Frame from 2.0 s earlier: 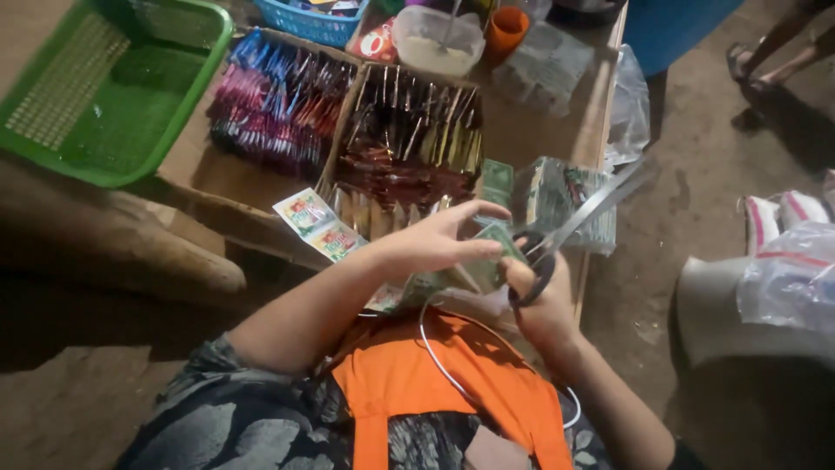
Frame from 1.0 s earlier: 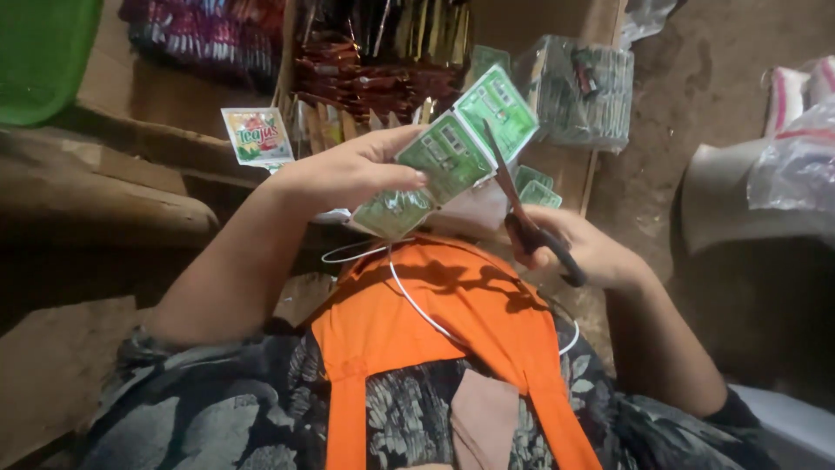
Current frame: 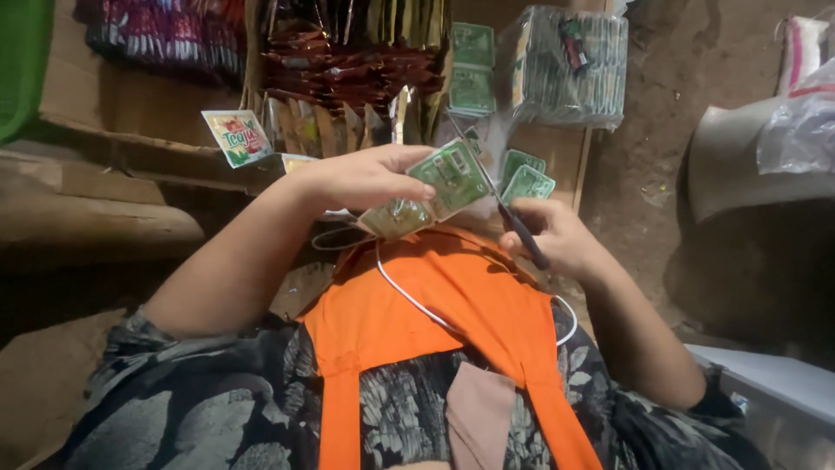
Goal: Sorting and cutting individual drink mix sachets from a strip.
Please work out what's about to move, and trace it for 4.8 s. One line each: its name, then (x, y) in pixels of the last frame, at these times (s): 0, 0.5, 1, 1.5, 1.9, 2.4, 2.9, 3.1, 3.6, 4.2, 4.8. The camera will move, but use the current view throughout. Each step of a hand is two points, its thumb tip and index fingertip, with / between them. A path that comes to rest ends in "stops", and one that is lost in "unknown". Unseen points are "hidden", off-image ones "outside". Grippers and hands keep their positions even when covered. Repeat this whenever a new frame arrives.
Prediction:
black-handled scissors: (501, 205) (497, 202) (570, 138) (518, 187) (505, 199) (502, 204) (492, 197) (493, 191) (495, 183) (561, 104) (516, 87)
strip of green drink sachets: (424, 196) (425, 195) (442, 178) (383, 92) (415, 148) (423, 153) (416, 176) (416, 171) (417, 178) (398, 168) (380, 177)
single green drink sachet: hidden hidden hidden hidden hidden hidden (489, 116) (493, 113) (479, 131) (465, 149) (465, 149)
left hand: (429, 196)/(462, 173) (428, 191)/(457, 171) (445, 187)/(466, 162) (351, 139)/(401, 69) (391, 176)/(437, 127) (400, 181)/(442, 143) (403, 192)/(439, 166) (407, 185)/(447, 156) (424, 182)/(457, 158) (408, 186)/(432, 168) (387, 186)/(397, 164)
right hand: (501, 243)/(511, 236) (494, 233)/(495, 234) (502, 176)/(492, 169) (528, 247)/(505, 227) (515, 256)/(503, 234) (506, 255)/(497, 233) (491, 246)/(494, 232) (492, 234)/(500, 228) (488, 217)/(493, 216) (552, 110)/(545, 112) (470, 27)/(482, 3)

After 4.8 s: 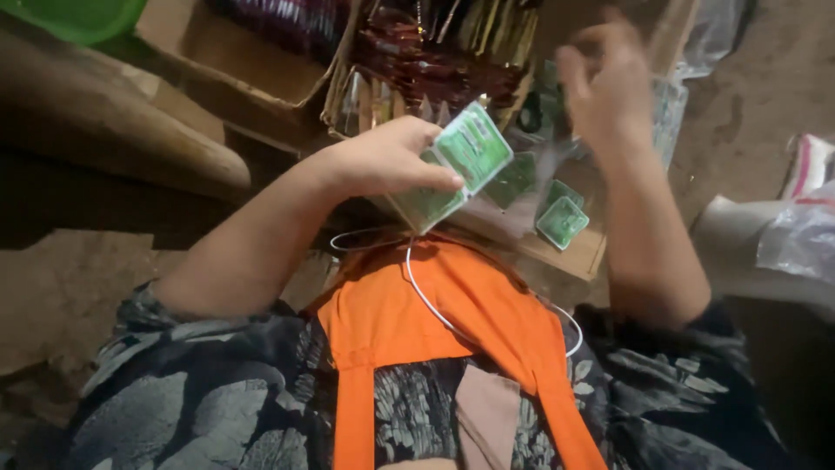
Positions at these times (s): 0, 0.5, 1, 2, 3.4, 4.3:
black-handled scissors: (593, 121) (562, 99) (562, 99) (539, 100) (509, 180) (487, 163)
strip of green drink sachets: (450, 170) (456, 240) (478, 245) (340, 153) (421, 107) (422, 127)
left hand: (457, 179)/(467, 162) (458, 223)/(431, 218) (479, 211)/(493, 203) (322, 123)/(346, 130) (430, 114)/(444, 84) (431, 133)/(445, 111)
right hand: (563, 59)/(580, 41) (458, 207)/(458, 205) (491, 206)/(492, 219) (538, 112)/(561, 123) (521, 240)/(499, 205) (505, 223)/(483, 182)

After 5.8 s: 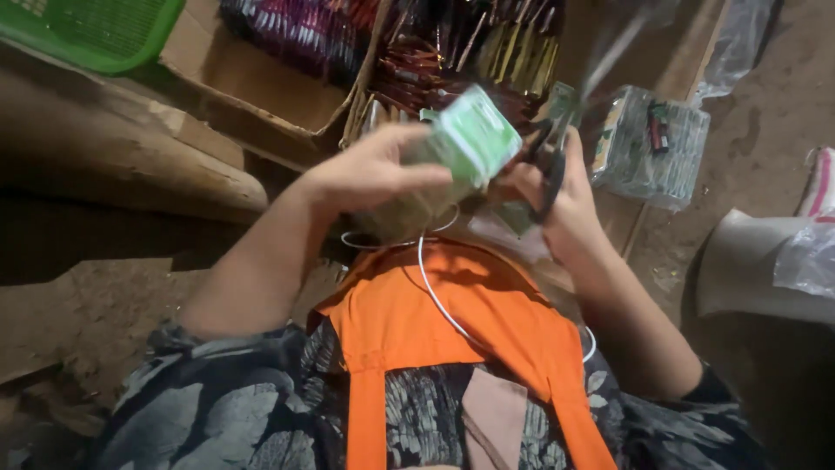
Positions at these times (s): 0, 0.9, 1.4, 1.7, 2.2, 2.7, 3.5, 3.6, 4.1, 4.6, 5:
black-handled scissors: (566, 120) (506, 198) (491, 194) (484, 184) (552, 135) (491, 199) (482, 192) (480, 186) (476, 183) (571, 116) (513, 191)
strip of green drink sachets: (450, 159) (427, 153) (422, 169) (419, 180) (450, 179) (403, 124) (411, 165) (412, 169) (411, 179) (455, 162) (408, 104)
single green drink sachet: hidden (472, 103) (476, 115) (439, 90) stops
single green drink sachet: hidden hidden hidden hidden hidden hidden (459, 118) (477, 109) (474, 129) (471, 148) (468, 162)
left hand: (447, 192)/(468, 172) (441, 156)/(458, 136) (442, 173)/(458, 155) (444, 178)/(456, 165) (444, 207)/(458, 183) (411, 138)/(425, 112) (422, 172)/(441, 160) (430, 175)/(447, 162) (435, 179)/(448, 164) (466, 165)/(480, 144) (418, 117)/(433, 108)
right hand: (521, 166)/(535, 138) (516, 237)/(499, 222) (495, 232)/(491, 214) (489, 223)/(488, 210) (497, 166)/(491, 155) (510, 239)/(482, 219) (497, 236)/(485, 199) (492, 229)/(479, 192) (474, 217)/(480, 193) (510, 148)/(514, 135) (540, 234)/(516, 236)

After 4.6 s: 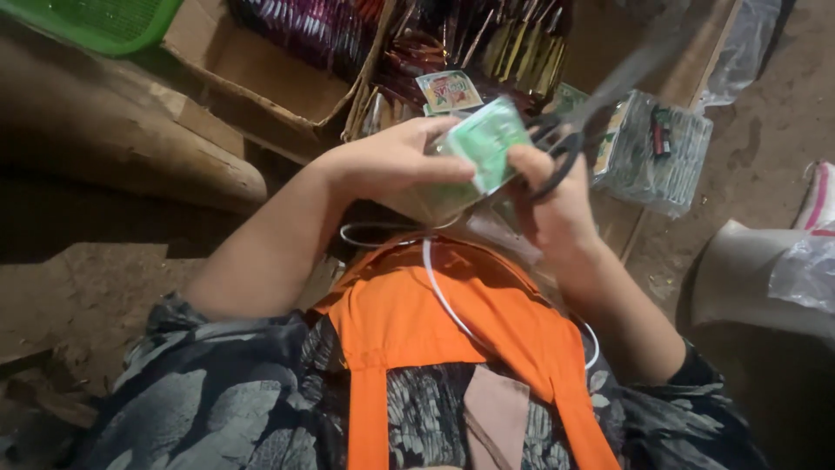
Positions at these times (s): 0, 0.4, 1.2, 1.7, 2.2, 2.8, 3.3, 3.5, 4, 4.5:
black-handled scissors: (581, 117) (518, 191) (494, 191) (480, 187) (477, 187) (520, 162) (762, 180) (737, 200) (701, 139) (735, 194)
strip of green drink sachets: (463, 159) (420, 99) (431, 143) (432, 162) (434, 172) (436, 128) (417, 148) stops
long strip of green drink sachets: (566, 102) (566, 102) (566, 102) (566, 102) (566, 102) (566, 102) (613, 116) (603, 113) (701, 101) (410, 83)
left hand: (474, 162)/(488, 142) (428, 113)/(443, 104) (447, 139)/(458, 137) (447, 158)/(453, 159) (452, 168)/(458, 164) (440, 98)/(460, 99) (580, 156)/(586, 144) (569, 143)/(570, 129) (594, 39)/(599, 13) (298, 16)/(301, 6)
right hand: (518, 147)/(522, 134) (544, 235)/(519, 236) (505, 235)/(500, 225) (481, 223)/(481, 202) (476, 222)/(476, 200) (526, 196)/(497, 187) (770, 200)/(715, 200) (714, 194)/(725, 202) (702, 158)/(733, 132) (693, 194)/(746, 189)

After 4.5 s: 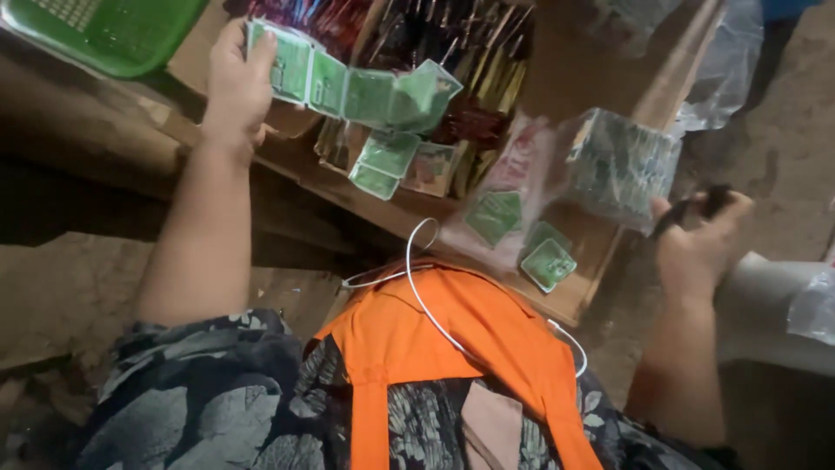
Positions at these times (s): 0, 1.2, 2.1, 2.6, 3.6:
black-handled scissors: (698, 206) (483, 98) (511, 82) (529, 163) (458, 181)
long strip of green drink sachets: (359, 91) (395, 38) (418, 77) (386, 83) (389, 105)
left hand: (270, 36)/(275, 29) (397, 90)/outside (384, 122)/outside (393, 76)/(410, 58) (401, 92)/(422, 85)
right hand: (658, 207)/(708, 202) (433, 111)/(461, 100) (438, 97)/(511, 63) (502, 186)/(495, 168) (449, 211)/(445, 197)

